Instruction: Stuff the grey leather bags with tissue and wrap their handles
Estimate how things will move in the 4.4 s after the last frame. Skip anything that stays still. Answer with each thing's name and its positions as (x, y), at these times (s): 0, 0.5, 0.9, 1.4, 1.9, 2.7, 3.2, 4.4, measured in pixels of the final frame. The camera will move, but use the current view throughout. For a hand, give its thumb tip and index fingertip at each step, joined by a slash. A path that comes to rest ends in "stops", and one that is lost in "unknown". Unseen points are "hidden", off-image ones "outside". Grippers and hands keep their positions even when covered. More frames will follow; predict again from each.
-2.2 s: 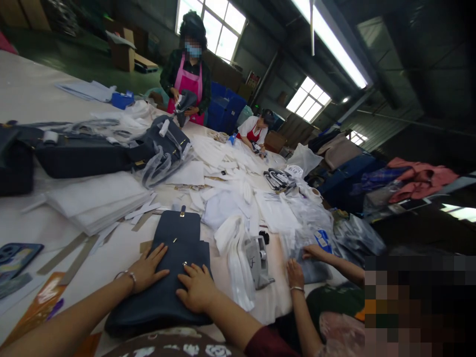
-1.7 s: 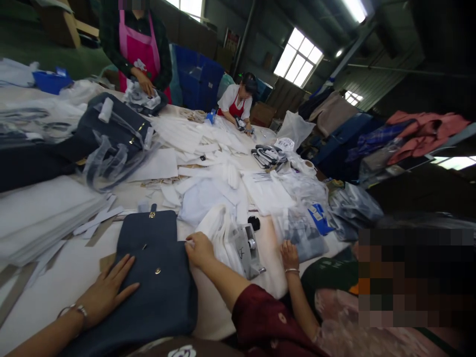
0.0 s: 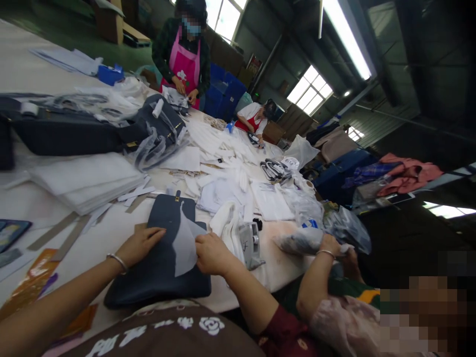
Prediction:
translucent white tissue sheet: (186, 243) (175, 250) (173, 245) (168, 243) (169, 249) (172, 243) (177, 246) (171, 251)
left hand: (165, 233)/(167, 232) (161, 241)/(161, 236) (155, 243)/(156, 234) unknown
right hand: (198, 259)/(194, 256) (215, 245)/(211, 236) (216, 234)/(210, 236) (208, 228)/(209, 230) (208, 244)/(210, 246) (207, 237)/(209, 239) (211, 234)/(213, 232) (186, 229)/(190, 224)

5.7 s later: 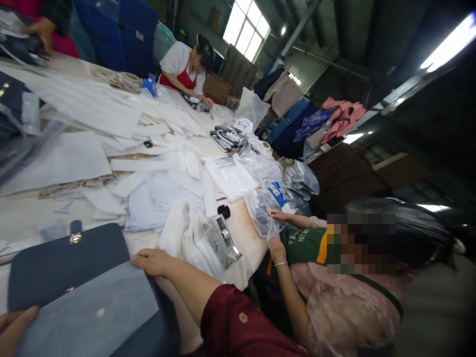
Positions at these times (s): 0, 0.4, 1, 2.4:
translucent white tissue sheet: (93, 312) (79, 339) (89, 331) (79, 343)
right hand: (129, 262)/(131, 265) (128, 273)/(126, 274) (144, 254)/(139, 257) (153, 272)/(151, 267)

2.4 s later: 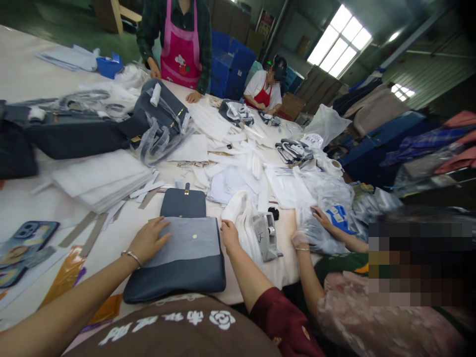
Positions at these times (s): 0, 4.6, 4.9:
translucent white tissue sheet: (183, 241) (179, 176) (179, 176)
right hand: (220, 226)/(218, 223) (204, 209)/(202, 212) (194, 227)/(208, 215)

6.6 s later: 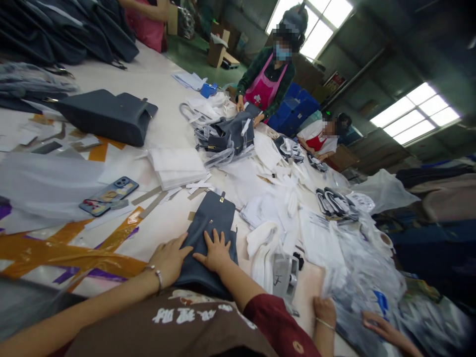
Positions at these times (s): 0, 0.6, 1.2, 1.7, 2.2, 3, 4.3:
left hand: (185, 261)/(197, 250) (201, 232)/(202, 225) (211, 226)/(203, 221) (205, 235)/(193, 238) (196, 249)/(190, 249) (191, 237)/(185, 245) (196, 232)/(200, 223)
right hand: (196, 257)/(206, 233) (200, 256)/(210, 233) (198, 256)/(211, 232) (196, 259)/(203, 236) (196, 261)/(198, 239) (195, 257)/(198, 234) (216, 250)/(226, 233)

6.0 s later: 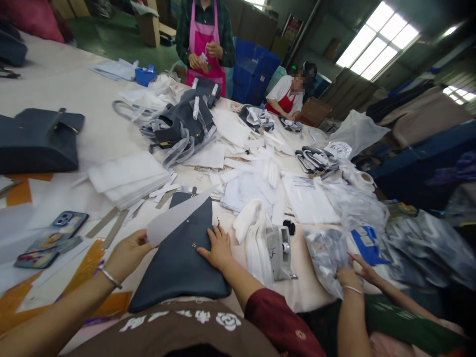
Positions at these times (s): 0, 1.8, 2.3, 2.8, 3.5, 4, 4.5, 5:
translucent white tissue sheet: (176, 217) (198, 238) (192, 245) (192, 243) stops
left hand: (157, 241)/(159, 236) (202, 253)/(202, 255) (189, 239)/(191, 240) (187, 226)/(188, 224) (189, 228)/(190, 222) (189, 227)/(189, 220) (189, 221)/(182, 223) (191, 218)/(182, 223)
right hand: (197, 252)/(208, 231) (213, 242)/(215, 246) (216, 244)/(218, 246) (218, 246)/(223, 246) (206, 234)/(201, 226) (204, 232)/(209, 224) (215, 221)/(214, 219) (221, 222)/(225, 219)

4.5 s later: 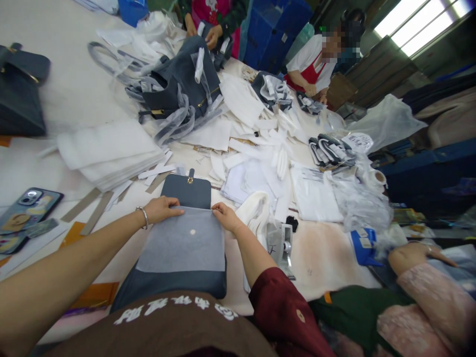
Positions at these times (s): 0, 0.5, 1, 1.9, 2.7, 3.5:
left hand: (184, 212)/(176, 213) (186, 209)/(175, 213) (187, 209)/(175, 213) (193, 242)/(201, 226) (188, 235)/(185, 239) (189, 237)/(184, 237)
right hand: (214, 212)/(212, 209) (221, 215)/(225, 211) (222, 213)/(216, 204) (207, 212)/(207, 213) (194, 241)/(192, 239) (191, 244)/(190, 235)

